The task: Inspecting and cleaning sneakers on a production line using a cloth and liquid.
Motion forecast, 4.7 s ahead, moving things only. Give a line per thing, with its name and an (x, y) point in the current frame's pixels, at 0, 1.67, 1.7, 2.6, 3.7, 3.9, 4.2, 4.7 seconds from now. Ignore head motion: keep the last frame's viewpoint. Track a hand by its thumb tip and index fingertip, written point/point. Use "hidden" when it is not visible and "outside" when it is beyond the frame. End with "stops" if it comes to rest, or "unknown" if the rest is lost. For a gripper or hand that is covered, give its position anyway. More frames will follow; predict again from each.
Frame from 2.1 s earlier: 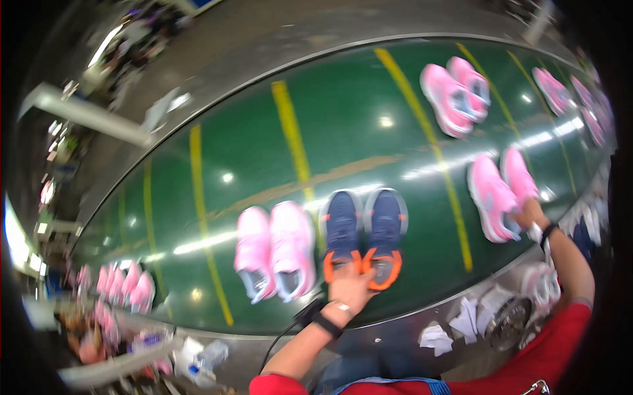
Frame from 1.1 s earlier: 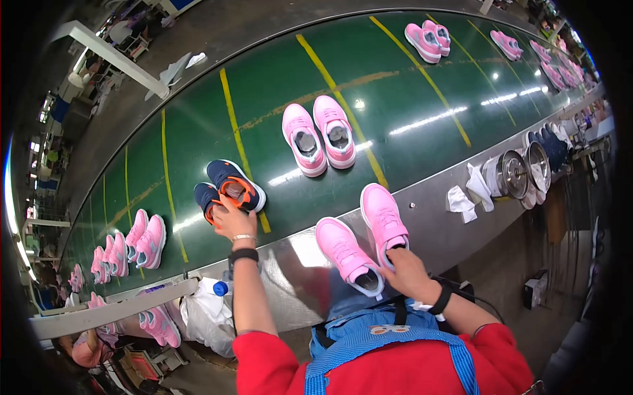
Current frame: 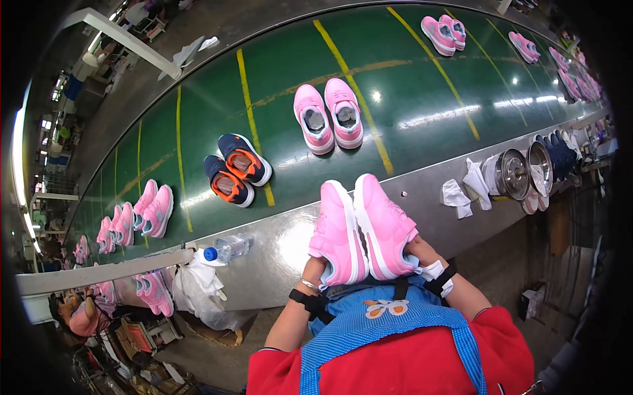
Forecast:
pink sneaker: (338, 235) (324, 275) (324, 276) (323, 280) (299, 259) (284, 256) (283, 249) (281, 248)
pink sneaker: (384, 227) (332, 224) stops
small white cloth: (538, 178) (334, 239) (330, 242) (310, 234) (310, 245) (288, 235) (281, 234) (279, 236)
left hand: (327, 246)/(334, 238) (314, 291)/(324, 285) (315, 292)/(325, 285) (310, 289)/(319, 281) (297, 279)/(285, 260) (294, 285)/(272, 258) (302, 280)/(294, 260) (298, 279)/(290, 260)
right hand: (401, 250)/(392, 235) (342, 238)/(339, 230) (336, 240)/(334, 233) (320, 241)/(318, 237) (315, 239)/(315, 235) (297, 231)/(297, 227) (297, 241)/(295, 237) (295, 238)/(291, 234)

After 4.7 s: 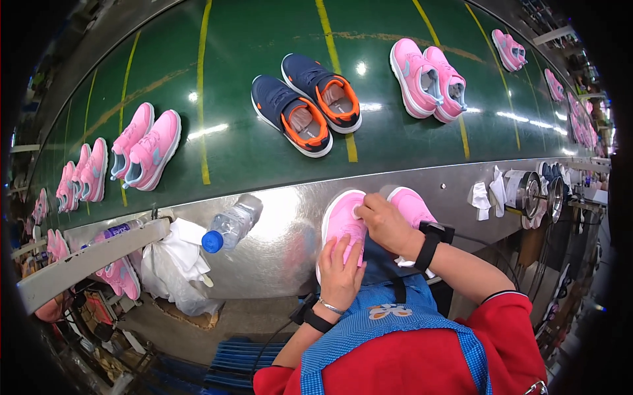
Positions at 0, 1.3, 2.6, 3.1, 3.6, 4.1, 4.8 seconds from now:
pink sneaker: (342, 225) (335, 233) (327, 252) (328, 241) (317, 252) (287, 236) (296, 228)
pink sneaker: (411, 206) (411, 206) (407, 258) (397, 237) (378, 235) (377, 223) (357, 225)
small white cloth: (357, 211) (550, 198) (562, 207) stops
left hand: (361, 265)/(360, 242) (334, 277)/(314, 244) (302, 268)/(295, 237) (322, 277)/(289, 238) (294, 246)/(296, 230) (254, 221)/(279, 218) (274, 223)/(296, 218)
right hand: (364, 214)/(360, 208) (550, 203)/(552, 195) (416, 270)/(414, 245) (392, 275)/(423, 231) (391, 245)/(391, 218) (409, 207)/(381, 201) (385, 215)/(355, 204)

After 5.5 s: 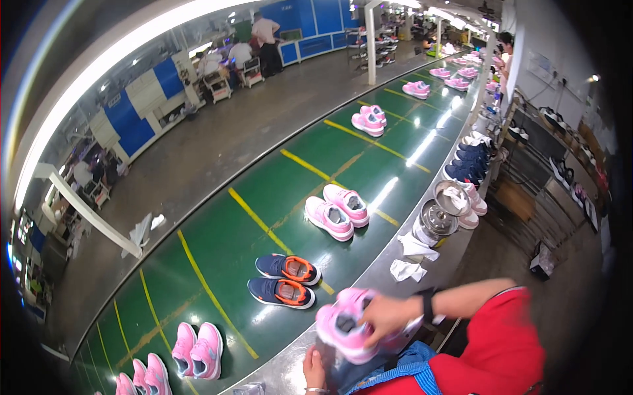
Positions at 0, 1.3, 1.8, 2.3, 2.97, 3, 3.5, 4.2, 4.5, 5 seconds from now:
pink sneaker: (344, 332) (367, 169) stops
pink sneaker: (364, 304) (383, 161) stops
pink sneaker: (328, 218) (321, 293) (309, 364) (307, 372) (297, 374) (297, 375) (301, 374) (298, 371) (302, 383) (302, 383)
pink sneaker: (347, 204) (344, 269) (333, 349) (336, 351) (333, 354) (333, 354) (336, 351) (330, 355) (325, 352) (322, 353)
small white cloth: (454, 197) (454, 197) (454, 197) (454, 197) (454, 197) (454, 197) (454, 197) (446, 211) (446, 204) (309, 338)
left hand: (315, 351)/(315, 345) (289, 322)/(265, 314) (319, 380)/(305, 372) (302, 385)/(300, 375) (298, 393)/(284, 381) (297, 393)/(282, 380) (297, 393)/(282, 380) (321, 387)/(310, 372) (353, 380)/(336, 361) (355, 369)/(331, 355)
right hand: (371, 343)/(365, 328) (357, 308)/(355, 302) (349, 363)/(347, 342) (354, 362)/(343, 354) (351, 364)/(341, 343) (353, 363)/(342, 343) (358, 360)/(348, 340) (450, 216)/(443, 212) (446, 209)/(443, 203) (321, 342)/(314, 341)

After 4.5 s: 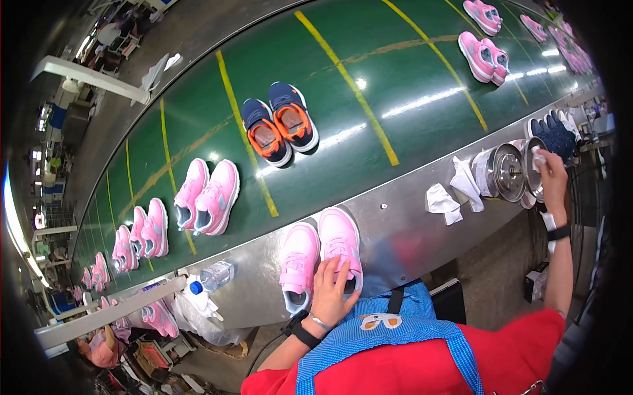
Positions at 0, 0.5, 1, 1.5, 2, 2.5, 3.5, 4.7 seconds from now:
pink sneaker: (298, 265) (298, 265) (298, 265) (298, 265) (281, 265) (263, 282) (263, 282) (273, 273)
pink sneaker: (339, 245) (335, 242) (331, 243) (328, 246) (322, 262) (333, 258) (322, 261) (316, 263)
small white cloth: (538, 158) (330, 219) (338, 234) (325, 227) (319, 223) (322, 244) (332, 249) (515, 192)
left hand: (354, 291)/(347, 261) (361, 277)/(344, 250) (358, 276)/(342, 251) (355, 277)/(339, 252) (312, 296)/(288, 274) (366, 304)/(362, 280) (354, 309)/(352, 288) (268, 296)/(273, 281)
right hand: (537, 163)/(538, 154) (339, 229)/(333, 224) (345, 231)/(335, 232) (337, 230)/(328, 232) (327, 224)/(318, 219) (328, 240)/(319, 243) (338, 249)/(329, 249) (329, 292)/(323, 274)

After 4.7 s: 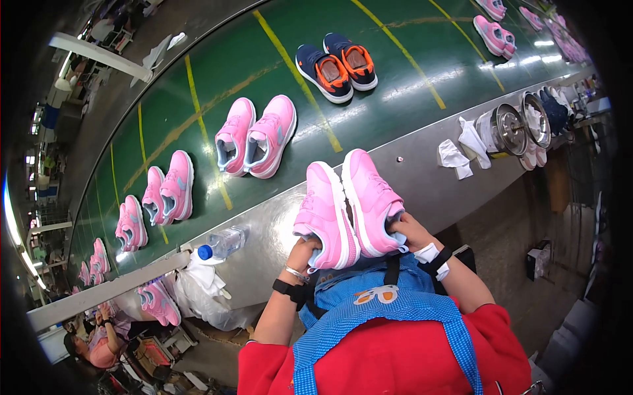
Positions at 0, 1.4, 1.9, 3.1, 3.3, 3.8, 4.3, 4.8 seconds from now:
pink sneaker: (326, 215) (311, 222) (302, 222) (301, 235) (295, 231) (282, 213) (295, 221) (271, 228)
pink sneaker: (372, 201) (375, 209) (367, 205) (356, 214) (351, 208) (327, 196) (330, 204) (378, 196)
left hand: (318, 245)/(321, 230) (298, 237)/(301, 225) (300, 255)/(270, 224) (272, 225)/(291, 231) (269, 220)/(288, 222) (259, 211)/(281, 205) (271, 220)/(290, 216) (272, 258)/(275, 243)
right hand: (389, 229)/(378, 214) (389, 229)/(386, 200) (397, 233)/(397, 198) (373, 196)/(362, 204) (370, 188)/(356, 197) (355, 185)/(333, 182) (358, 208)/(343, 206) (386, 229)/(388, 202)

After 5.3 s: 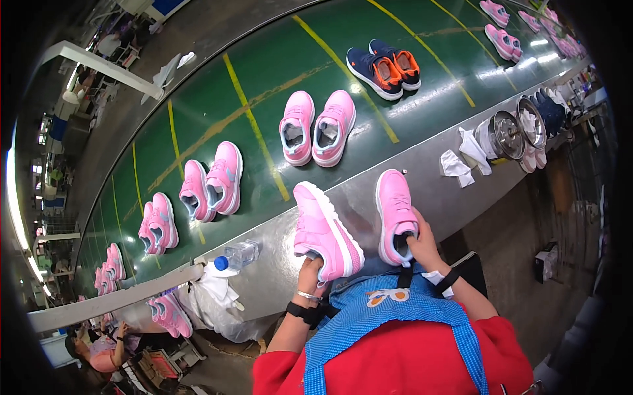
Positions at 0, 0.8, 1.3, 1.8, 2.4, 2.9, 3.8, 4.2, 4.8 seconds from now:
pink sneaker: (324, 231) (326, 252) (322, 249) (337, 237) (408, 129) (372, 10) (379, 10) stops
pink sneaker: (396, 215) (378, 220) (378, 220) (373, 223) (454, 121) (393, 5) (402, 11) stops
navy and orange sneaker: (374, 73) (374, 73) (374, 73) (374, 73) (374, 73) (374, 73) (353, 93) (319, 220) (317, 232)
navy and orange sneaker: (396, 64) (396, 64) (396, 64) (396, 64) (396, 64) (396, 64) (385, 82) (347, 197) (348, 208)
pair of pink sneakers: (316, 127) (316, 127) (316, 127) (316, 127) (316, 127) (318, 121) (279, 111) stops
left hand: (324, 262)/(325, 250) (331, 285)/(329, 263) (324, 285)/(323, 267) (340, 255)/(336, 238) (324, 221)/(325, 211) (332, 179)/(323, 155) (308, 154)/(283, 127) (325, 248)/(304, 212) (319, 265)/(299, 238)
right hand: (410, 239)/(410, 213) (352, 262)/(342, 243) (352, 264)/(342, 243) (369, 275)/(354, 260) (431, 166)/(423, 145) (398, 31)/(391, 17) (379, 110)/(385, 107) (345, 241)/(349, 233) (360, 229)/(371, 198)

